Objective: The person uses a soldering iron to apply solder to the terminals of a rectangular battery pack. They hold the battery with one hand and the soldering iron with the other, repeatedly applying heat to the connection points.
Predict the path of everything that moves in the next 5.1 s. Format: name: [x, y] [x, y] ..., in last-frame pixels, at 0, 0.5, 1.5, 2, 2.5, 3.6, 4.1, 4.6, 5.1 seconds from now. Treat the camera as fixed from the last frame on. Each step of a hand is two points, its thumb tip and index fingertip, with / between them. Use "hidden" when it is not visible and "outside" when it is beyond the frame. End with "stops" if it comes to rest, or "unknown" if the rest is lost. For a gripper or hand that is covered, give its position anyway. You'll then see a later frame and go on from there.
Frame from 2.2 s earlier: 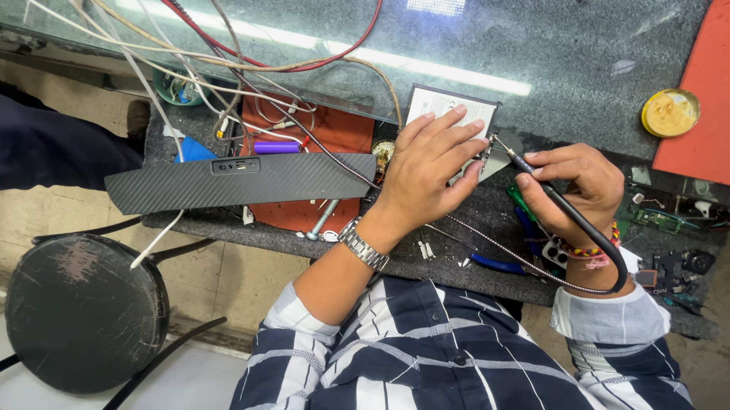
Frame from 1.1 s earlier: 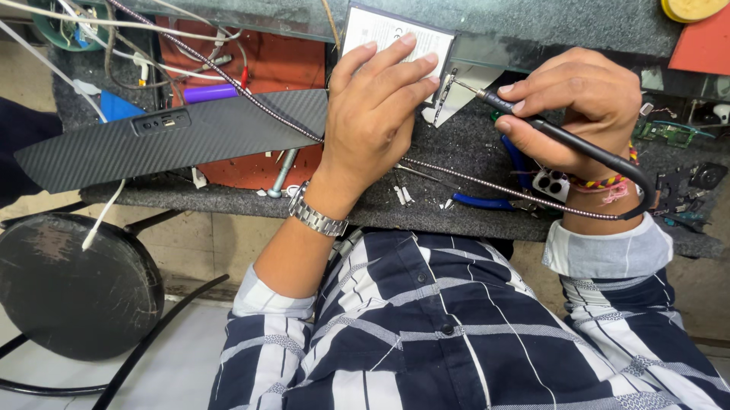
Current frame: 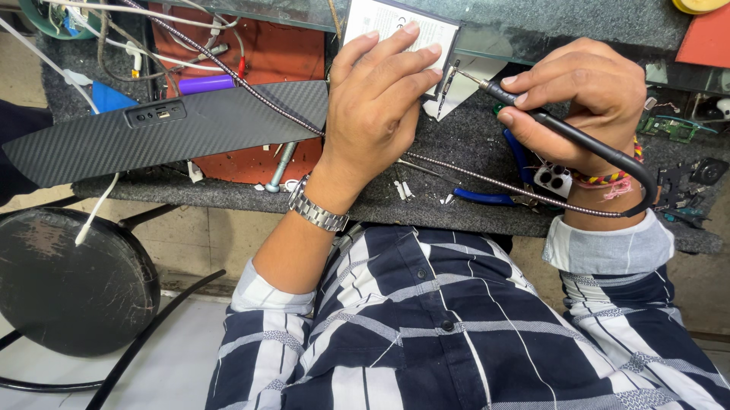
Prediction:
black soldering iron: [545, 117] [545, 117] [544, 115] [545, 108] [577, 69] [556, 110] [543, 130] [539, 132] [535, 130]
white rectangular battery pack: [398, 41] [398, 41] [395, 40] [396, 45] [413, 14] [414, 13] [424, 40] [425, 63] [426, 65]
small circuit board strip: [446, 85] [446, 85] [446, 85] [446, 85] [452, 68] [459, 65] [453, 96] [447, 107] [446, 102]
left hand: [414, 87]/[435, 75] [415, 85]/[436, 77] [413, 86]/[434, 76] [414, 82]/[432, 71] [407, 65]/[425, 69] [441, 91]/[439, 42] [442, 109]/[433, 64] [438, 108]/[433, 66] [437, 105]/[433, 64]
right hand: [505, 107]/[524, 100] [504, 105]/[525, 99] [502, 104]/[524, 98] [506, 97]/[532, 88] [542, 70]/[558, 62] [513, 107]/[531, 95] [503, 126]/[517, 115] stops

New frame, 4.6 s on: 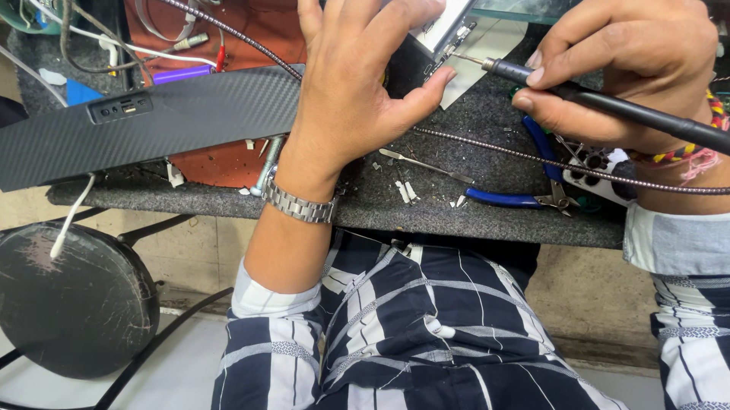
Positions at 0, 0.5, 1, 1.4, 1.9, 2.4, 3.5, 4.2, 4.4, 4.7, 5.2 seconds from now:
black soldering iron: [582, 96] [574, 94] [575, 95] [578, 93] [579, 87] [568, 94] [575, 63] [564, 91] stops
white rectangular battery pack: [422, 11] [423, 16] [423, 17] [426, 16] [427, 6] outside outside stops
left hand: [442, 74]/[433, 13] [441, 71]/[433, 10] [437, 71]/[433, 9] [438, 74]/[433, 11] [414, 61]/[427, 15] [411, 52]/[423, 14] [442, 61]/[432, 7] [442, 63]/[435, 7] [440, 66]/[438, 6] [445, 64]/outside [448, 62]/outside
right hand: [525, 97]/[543, 78] [527, 97]/[542, 74] [527, 97]/[545, 80] [528, 96]/[544, 79] [523, 92]/[538, 74] [509, 91]/[532, 75] [537, 59]/[566, 38] [525, 89]/[544, 68] [526, 92]/[544, 70] stops

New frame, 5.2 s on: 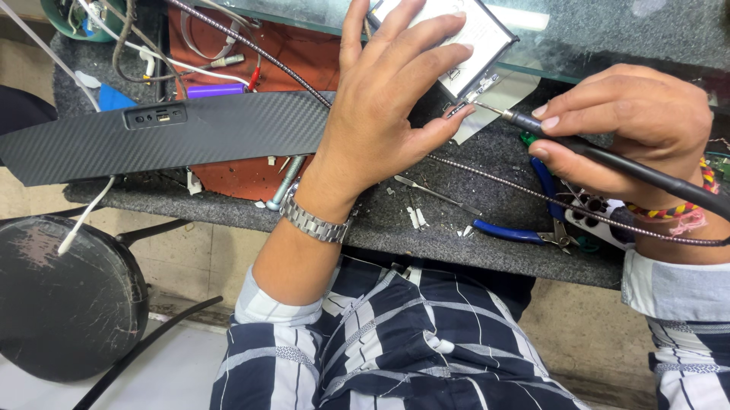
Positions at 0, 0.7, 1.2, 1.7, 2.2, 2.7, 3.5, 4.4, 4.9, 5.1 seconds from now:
white rectangular battery pack: [445, 41] [442, 34] [441, 27] [441, 30] [441, 26] [441, 25] [444, 25] [445, 30] stops
small circuit board strip: [473, 95] [472, 93] [471, 88] [472, 88] [475, 86] [476, 80] [479, 78] [477, 85] stops
left hand: [467, 109]/[466, 52] [466, 107]/[466, 56] [466, 105]/[462, 65] [467, 104]/[452, 78] [467, 113]/[436, 109] [454, 109]/[437, 110] [459, 110]/[454, 108] [469, 123]/[458, 124] stops

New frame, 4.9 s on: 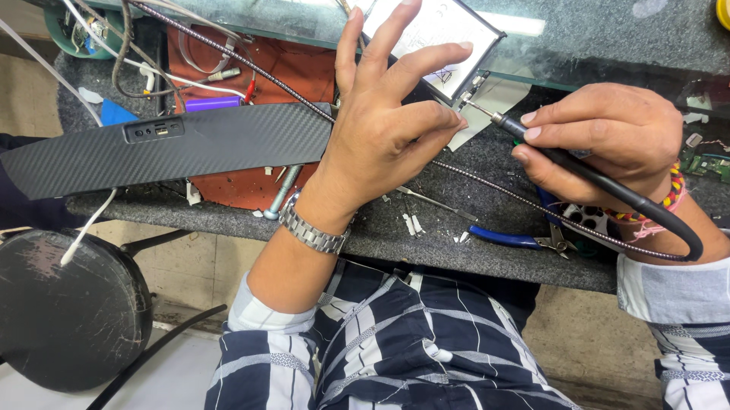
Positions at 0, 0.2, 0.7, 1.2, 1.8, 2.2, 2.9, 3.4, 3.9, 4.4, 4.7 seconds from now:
black soldering iron: [554, 154] [554, 155] [553, 155] [573, 139] [570, 140] [570, 143] [562, 148] [544, 154] [535, 155] stops
white rectangular battery pack: [433, 41] [433, 45] [435, 45] [432, 42] [429, 38] [420, 31] stops
small circuit board strip: [469, 93] [468, 97] [469, 96] [470, 92] [463, 98] [437, 105] [425, 103] [425, 101] [430, 102] stops
left hand: [462, 128]/[448, 132] [462, 129]/[449, 133] [463, 131]/[444, 135] [462, 131]/[450, 128] [438, 116]/[451, 98] [405, 89]/[424, 100] [369, 79]/[392, 70] [385, 68]/[382, 52] [409, 101]/[421, 58] [408, 108]/[427, 65] [410, 111]/[412, 19]
right hand: [518, 146]/[532, 133] [519, 147]/[531, 134] [517, 147]/[532, 134] [537, 135]/[559, 116] [530, 131]/[553, 116] [530, 137]/[552, 120] [522, 142]/[544, 125] [505, 147]/[523, 133] [491, 146]/[504, 132] stops

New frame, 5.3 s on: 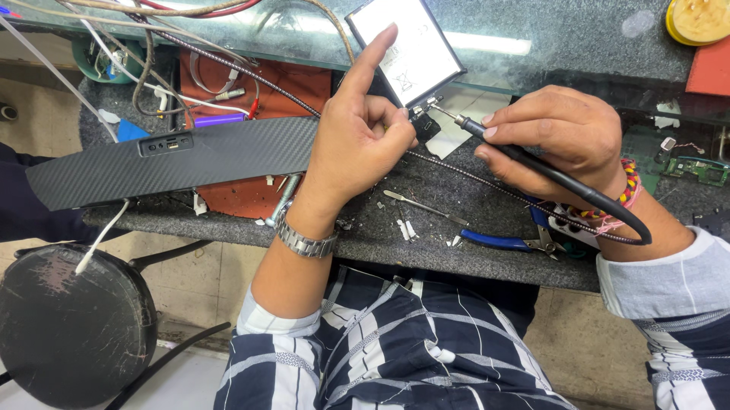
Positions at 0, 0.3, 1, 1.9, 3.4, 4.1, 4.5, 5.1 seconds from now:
black soldering iron: [516, 153] [517, 153] [519, 154] [518, 151] [538, 147] [574, 118] [595, 111] [585, 120]
white rectangular battery pack: [405, 47] [405, 48] [407, 50] [408, 51] [408, 50] [416, 39] [419, 33] [425, 19]
small circuit board strip: [421, 109] [423, 110] [427, 111] [429, 110] [440, 115] [444, 98] [449, 84] [439, 38]
left hand: [402, 121]/[384, 27] [408, 126]/[383, 26] [417, 128]/[412, 43] [418, 127]/[411, 42] [423, 135]/[425, 57] [433, 124]/[444, 59] [444, 105]/[447, 43] [433, 69]/[440, 26]
right hand: [479, 152]/[490, 136] [481, 151]/[493, 135] [481, 152]/[493, 135] [484, 151]/[496, 134] [498, 141]/[516, 123] [549, 116]/[568, 101] [566, 99]/[587, 87] [551, 106]/[575, 91]

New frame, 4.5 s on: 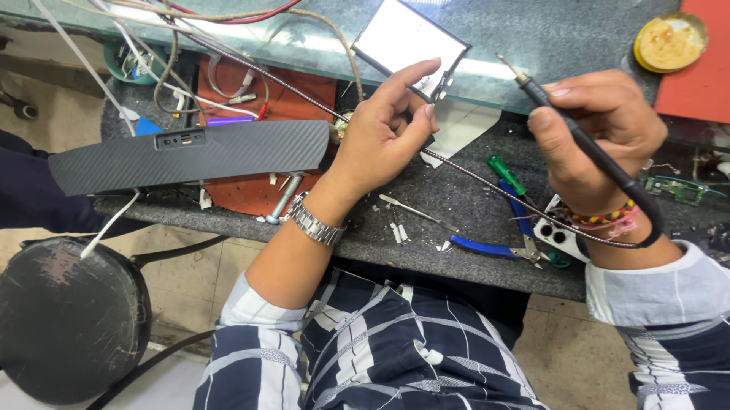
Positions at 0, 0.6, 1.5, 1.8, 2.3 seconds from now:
black soldering iron: [567, 123] [558, 131] [521, 139] [518, 139] [539, 124]
small circuit board strip: [436, 95] [426, 53] [445, 96] [446, 96] [450, 86]
left hand: [432, 114]/[436, 58] [422, 81]/[428, 43] [438, 116]/[425, 101] [438, 119]/[428, 102] [447, 109]/[439, 89]
right hand: [541, 112]/[560, 101] [528, 118]/[549, 105] [491, 134]/[507, 119] [487, 135]/[501, 122] [525, 135]/[540, 118]

